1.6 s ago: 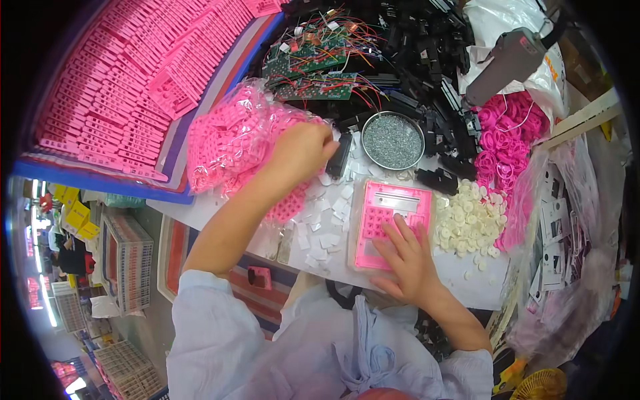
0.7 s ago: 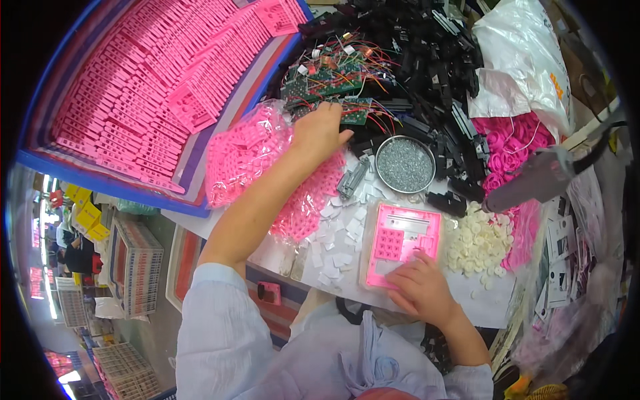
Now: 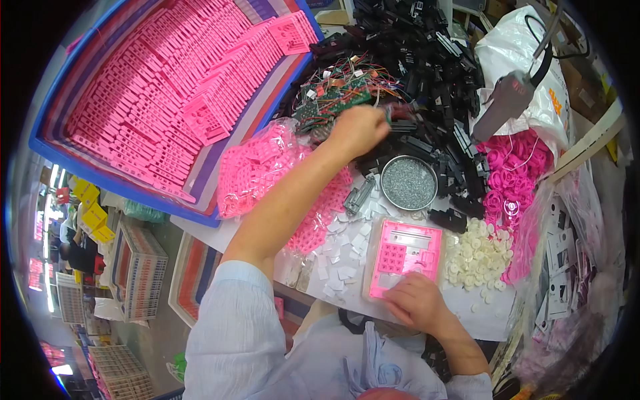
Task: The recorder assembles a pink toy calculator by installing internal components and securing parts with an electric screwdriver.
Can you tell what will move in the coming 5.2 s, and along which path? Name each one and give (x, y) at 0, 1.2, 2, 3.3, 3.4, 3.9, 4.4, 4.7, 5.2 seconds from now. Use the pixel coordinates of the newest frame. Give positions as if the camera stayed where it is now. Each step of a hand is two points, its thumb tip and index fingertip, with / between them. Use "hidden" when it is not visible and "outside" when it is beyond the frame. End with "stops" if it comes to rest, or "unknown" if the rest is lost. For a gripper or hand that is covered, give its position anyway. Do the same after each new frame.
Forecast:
brown circuit board with wires: hidden hidden (398, 250) (356, 237) (350, 232) (384, 284) (387, 314) (397, 335) (399, 260)
left hand: (384, 126)/(376, 121) (307, 89)/(302, 88) (351, 250)/(352, 215) (345, 246)/(369, 230) (339, 239)/(360, 222) (371, 290)/(383, 277) (373, 316)/(382, 312) (382, 341)/(387, 334) (376, 323)/(384, 290)
right hand: (392, 304)/(392, 296) (405, 310)/(404, 303) (412, 257)/(408, 251) (408, 244)/(405, 251) (418, 247)/(413, 255) (486, 368)/(467, 302) (415, 346)/(412, 311) (403, 353)/(392, 304) (402, 264)/(397, 243)

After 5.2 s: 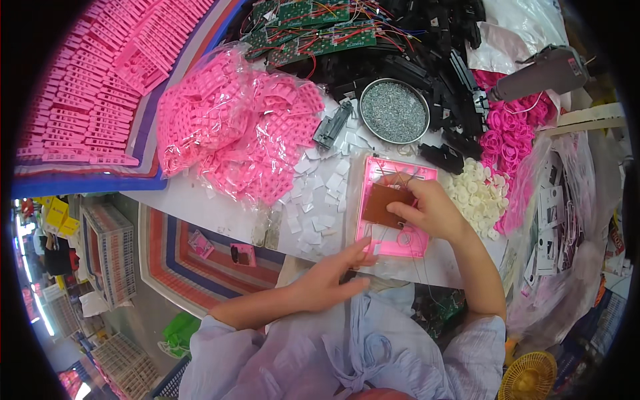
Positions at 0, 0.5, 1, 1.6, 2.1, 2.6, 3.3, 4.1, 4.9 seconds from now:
grey electric screwdriver: (543, 74) (543, 74) (543, 74) (543, 74) (543, 74) (522, 135) (482, 225) (500, 197) (529, 244)
left hand: (365, 283)/(370, 241) (369, 254)/(372, 216) (389, 145)/(384, 135) (394, 97)/(386, 95) (389, 201)/(380, 206) (382, 221)/(383, 217) (386, 229)/(387, 216) (394, 175)/(394, 167) (395, 230)/(395, 225)
right hand: (391, 210)/(384, 184) (393, 204)/(397, 167) (385, 239)/(384, 206) (384, 238)/(381, 206) (397, 238)/(387, 215) (459, 164)/(457, 117) (415, 220)/(432, 196) (431, 192)/(448, 170) (471, 251)/(482, 213)

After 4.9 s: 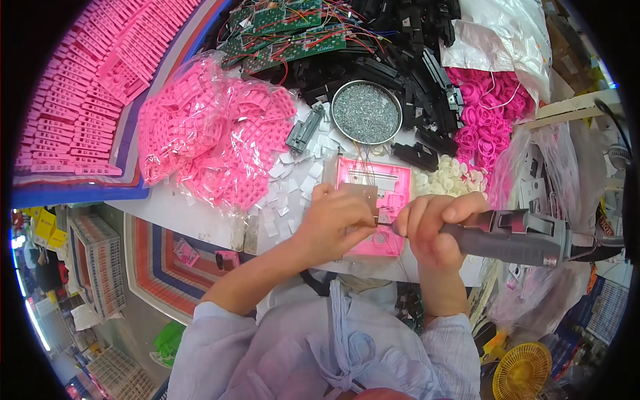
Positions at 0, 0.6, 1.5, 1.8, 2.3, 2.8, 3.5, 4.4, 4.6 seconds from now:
grey electric screwdriver: (500, 236) (490, 226) (423, 236) (458, 232) (441, 195) (425, 184) (439, 167) (532, 78) (532, 78)
left hand: (369, 229)/(369, 225) (370, 154)/(367, 142) (341, 193)/(332, 196) (348, 229)/(347, 223) (342, 217)/(337, 211) (338, 245)/(328, 241) (320, 249)/(314, 245) (345, 217)/(345, 217) (351, 223)/(352, 223)
right hand: (441, 246)/(452, 208) (429, 235)/(443, 202) (356, 230)/(364, 224) (375, 238)/(386, 216) (360, 198)/(376, 180) (344, 184)/(359, 171) (353, 182)/(365, 153) (365, 224)/(362, 211) (369, 222)/(365, 207)

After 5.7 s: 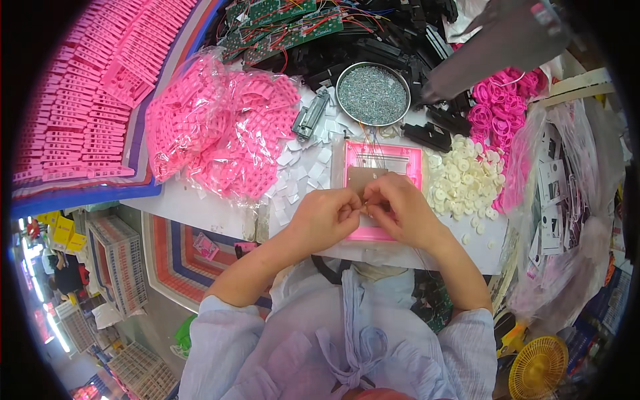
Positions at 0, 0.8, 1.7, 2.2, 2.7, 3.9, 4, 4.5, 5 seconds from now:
left hand: (354, 215)/(353, 210) (358, 215)/(355, 212) (357, 218)/(358, 214) (370, 221)/(368, 218) (359, 213)/(363, 204) (333, 203)/(333, 173) (324, 227)/(333, 206) (344, 211)/(356, 200) (382, 228)/(384, 222)
right hand: (374, 210)/(371, 195) (375, 210)/(373, 200) (380, 210)/(377, 198) (379, 219)/(381, 211) (367, 228)/(368, 220) (374, 241)/(365, 223) (368, 237)/(363, 216) (371, 244)/(369, 225) (393, 234)/(391, 221)

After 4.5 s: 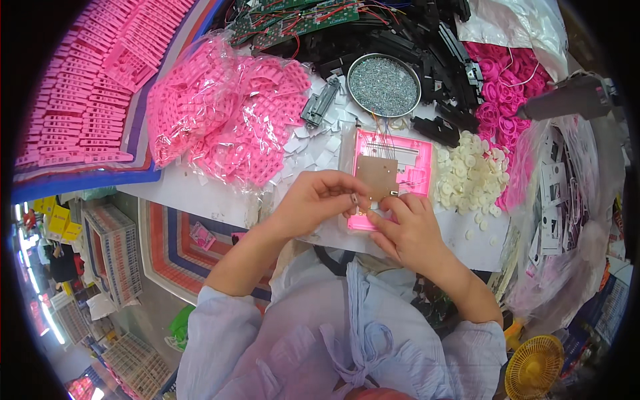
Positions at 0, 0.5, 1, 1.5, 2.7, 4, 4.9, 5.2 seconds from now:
left hand: (353, 201)/(366, 190) (391, 220)/(393, 213) (385, 240)/(391, 232) (379, 238)/(387, 231) (379, 218)/(394, 204) (388, 155)/(389, 150) (397, 161)/(392, 153) (394, 159)/(389, 152)
right hand: (377, 236)/(376, 216) (402, 226)/(400, 212) (415, 240)/(418, 237) (409, 237)/(413, 233) (385, 154)/(394, 149) (404, 180)/(405, 176) (407, 171)/(412, 167) (405, 170)/(409, 164)

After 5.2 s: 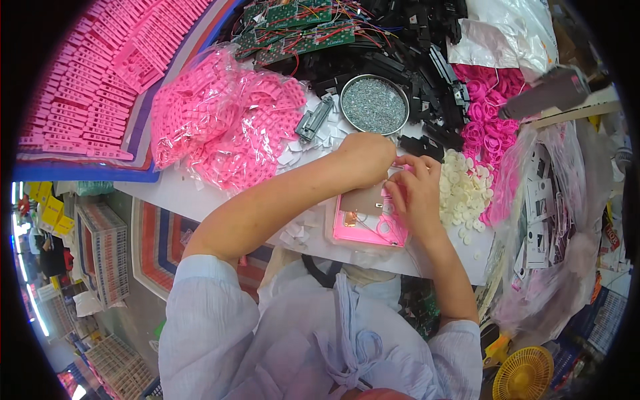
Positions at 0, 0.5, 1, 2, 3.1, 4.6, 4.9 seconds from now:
black plastic holder piece: (421, 147) (421, 147) (421, 147) (421, 147) (421, 149) (368, 191) (369, 192)
left hand: (382, 175)/(377, 168) (382, 174)/(381, 170) (381, 140)/(371, 136) (372, 179)/(371, 170) (365, 185)/(370, 177) (366, 185)/(363, 177) (362, 184)/(360, 179)
right hand: (391, 186)/(396, 180) (400, 207)/(395, 191) (391, 204)/(389, 181) (383, 180)/(388, 173) (433, 163)/(433, 137) (391, 203)/(381, 179) (392, 205)/(382, 183)

